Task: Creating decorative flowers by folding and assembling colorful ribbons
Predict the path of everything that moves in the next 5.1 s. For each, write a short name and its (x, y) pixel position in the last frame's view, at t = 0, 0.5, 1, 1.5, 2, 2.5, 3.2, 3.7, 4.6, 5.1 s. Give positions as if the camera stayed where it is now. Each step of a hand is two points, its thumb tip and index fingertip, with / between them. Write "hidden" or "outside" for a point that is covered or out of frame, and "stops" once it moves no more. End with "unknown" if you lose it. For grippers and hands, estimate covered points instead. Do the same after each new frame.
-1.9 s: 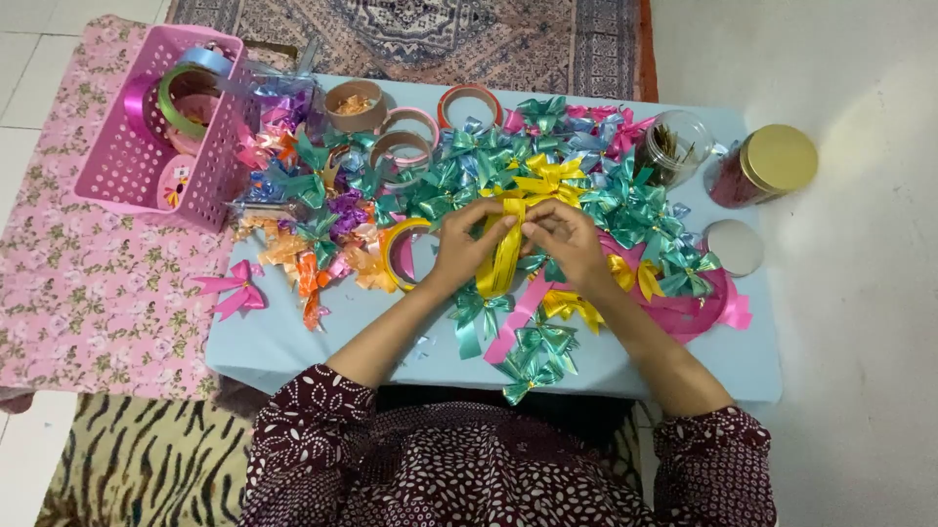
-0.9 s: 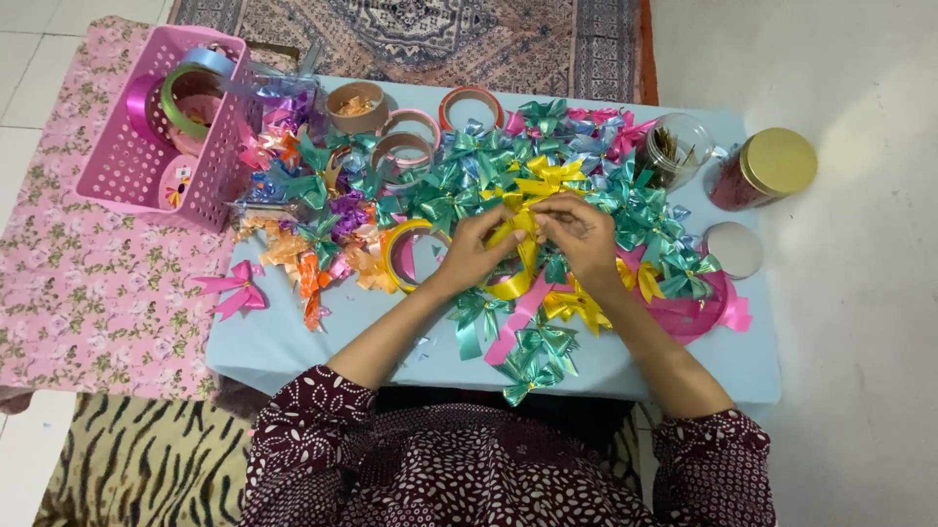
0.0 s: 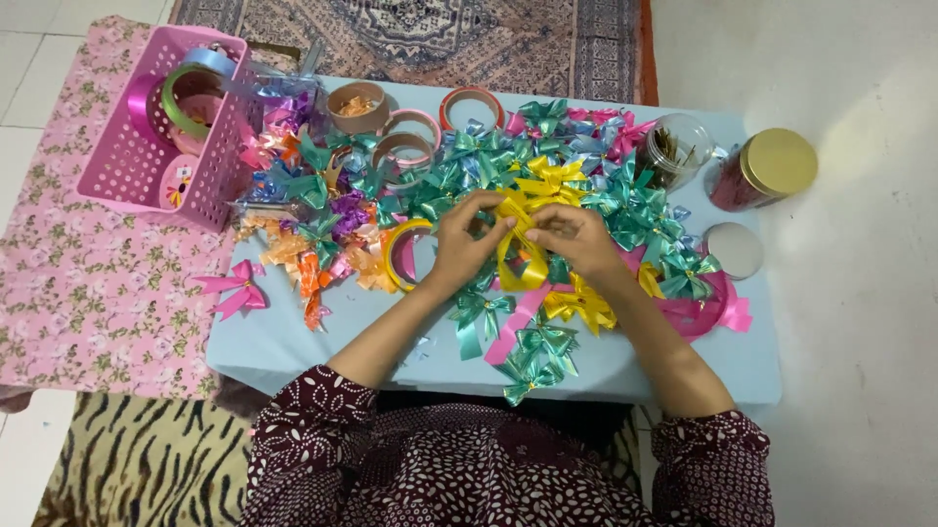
yellow ribbon strip: (517, 246) (508, 224) (492, 253) (509, 236) (513, 244) (509, 254) (512, 259) (504, 277) (517, 266) (508, 264)
left hand: (515, 218)/(508, 201) (452, 176)/(445, 147) (480, 191)/(458, 136) (527, 235)/(529, 184) (530, 239)/(540, 195) (516, 216)/(534, 194) (528, 225)/(532, 215) (530, 243)/(531, 241) (524, 239)/(523, 229) (521, 230)/(521, 218)
right hand: (531, 237)/(533, 225) (576, 202)/(579, 197) (516, 273)/(522, 254) (519, 241)/(520, 226) (525, 246)/(520, 245) (516, 240)/(522, 236) (507, 243)/(520, 251) (536, 220)/(526, 214) (538, 215)/(533, 199) (536, 213)/(532, 201)

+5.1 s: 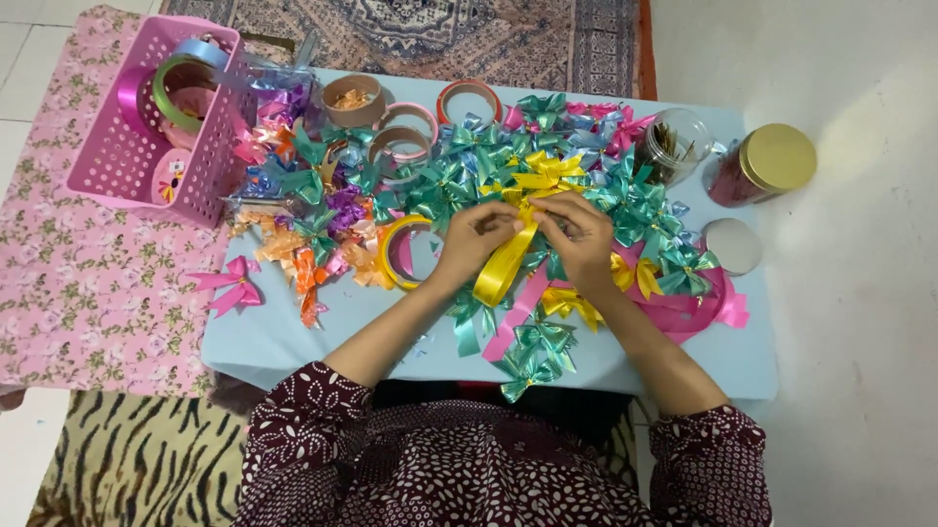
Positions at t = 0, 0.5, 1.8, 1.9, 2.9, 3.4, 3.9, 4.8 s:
left hand: (520, 227)/(520, 214) (519, 224)/(519, 215) (524, 240)/(527, 232) (519, 234)/(522, 224) stops
right hand: (536, 210)/(531, 197) (534, 214)/(527, 203) (538, 229)/(534, 227) (538, 223)/(533, 221) (533, 215)/(528, 213) (531, 217)/(527, 215) (531, 216)/(527, 213) (530, 215)/(528, 200)

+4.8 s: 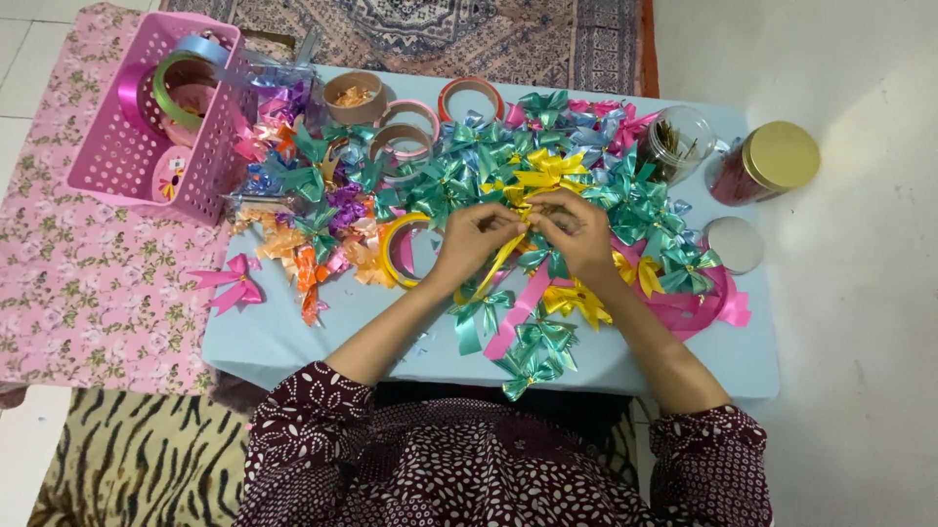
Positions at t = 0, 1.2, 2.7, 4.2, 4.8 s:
left hand: (525, 229)/(524, 222) (522, 227)/(523, 217) (526, 230)/(523, 203) (508, 217)/(509, 208) (509, 218)/(509, 209)
right hand: (531, 214)/(529, 199) (535, 215)/(535, 208) (537, 212)/(536, 205) (533, 245)/(531, 244) (534, 263)/(550, 264)

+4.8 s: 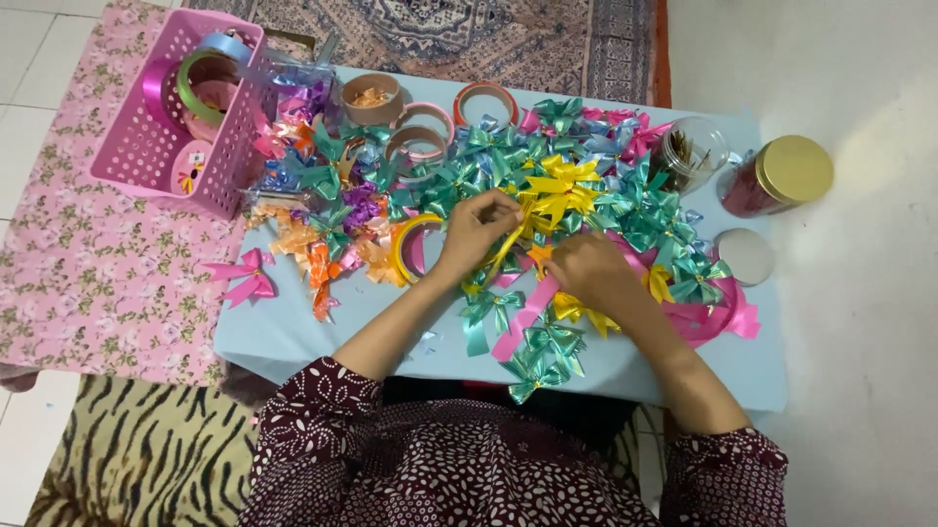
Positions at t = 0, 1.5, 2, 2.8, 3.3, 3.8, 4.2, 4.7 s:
yellow ribbon strip: (507, 243) (500, 238) (502, 243) (500, 243) (500, 246) (505, 240) (501, 262) (502, 286)
left hand: (522, 219)/(522, 210) (516, 204)/(513, 200) (524, 212)/(521, 206) (518, 207)/(517, 205) (522, 213)/(521, 211) (516, 201)/(516, 197) (529, 211)/(516, 224) (538, 259)/(535, 263)
right hand: (544, 265)/(560, 267) (545, 273)/(541, 235) (534, 274)/(528, 242) (531, 273)/(528, 239) (539, 268)/(533, 240) (550, 256)/(549, 227) (541, 271)/(536, 244) (548, 254)/(546, 242)

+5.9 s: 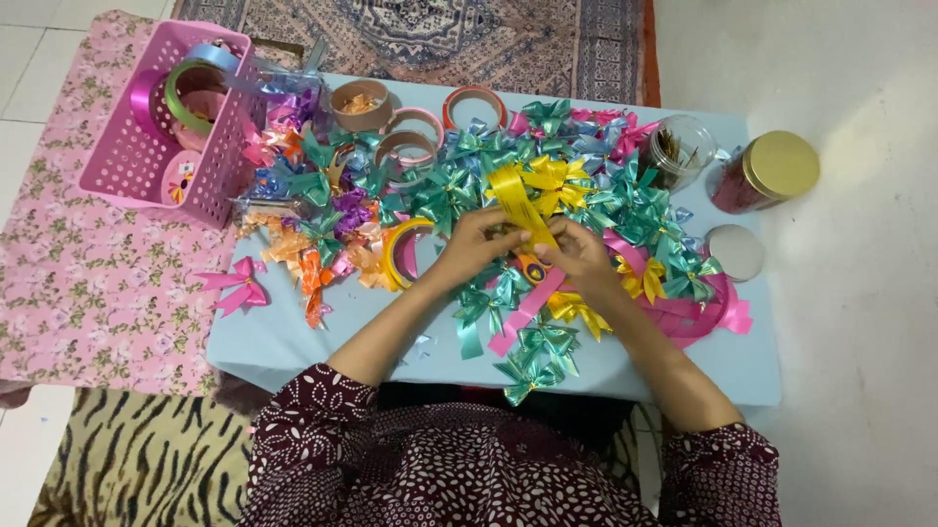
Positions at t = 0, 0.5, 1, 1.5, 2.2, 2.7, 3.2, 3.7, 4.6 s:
left hand: (528, 237)/(529, 231) (524, 237)/(522, 236) (517, 228)/(515, 215) (532, 238)/(526, 232) (524, 239)/(519, 229) (524, 238)/(521, 231) stops
right hand: (532, 248)/(544, 245) (546, 245)/(569, 246) (553, 232)/(559, 217) (530, 244)/(538, 241) (543, 241)/(546, 225) (539, 243)/(545, 241) (543, 239)/(550, 236) (541, 240)/(551, 242) (536, 242)/(548, 234)

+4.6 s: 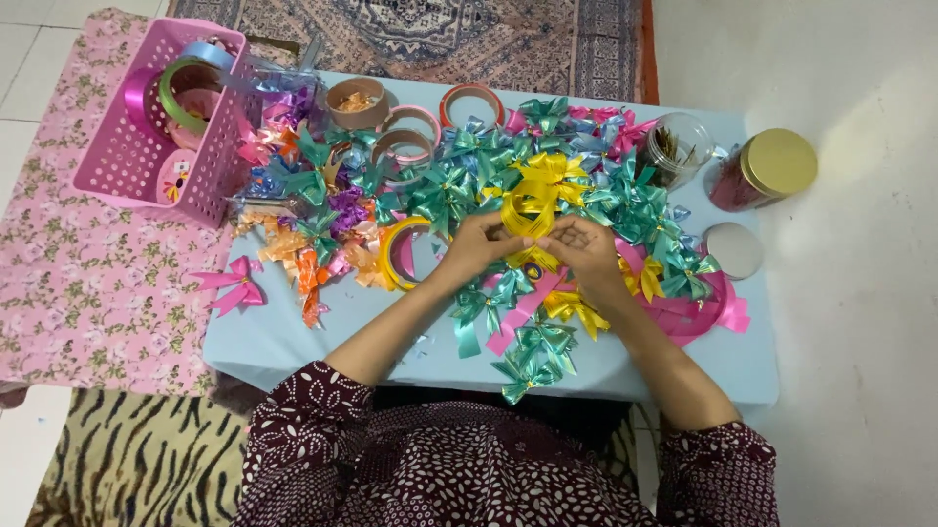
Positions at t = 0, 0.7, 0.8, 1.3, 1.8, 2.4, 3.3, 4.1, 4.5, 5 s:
yellow ribbon strip: (531, 222) (531, 224) (532, 227) (541, 247) (529, 255) (533, 253) (534, 258) (537, 269) (536, 271) (543, 248)
left hand: (529, 243)/(526, 229) (531, 244)/(527, 231) (531, 246)/(526, 233) (531, 260)/(527, 262) (507, 255)/(529, 247) (519, 256)/(529, 247) (526, 261)/(533, 248) (525, 268)/(534, 260) (529, 261)/(536, 259) (526, 238)/(527, 236)
right hand: (534, 240)/(547, 233) (537, 241)/(548, 242) (548, 234)/(552, 240) (559, 233)/(558, 232) (539, 252)/(537, 249) (544, 247)/(542, 243) (535, 252)/(538, 243) (546, 266)/(546, 262) (545, 265)/(543, 261) (545, 254)/(548, 235)

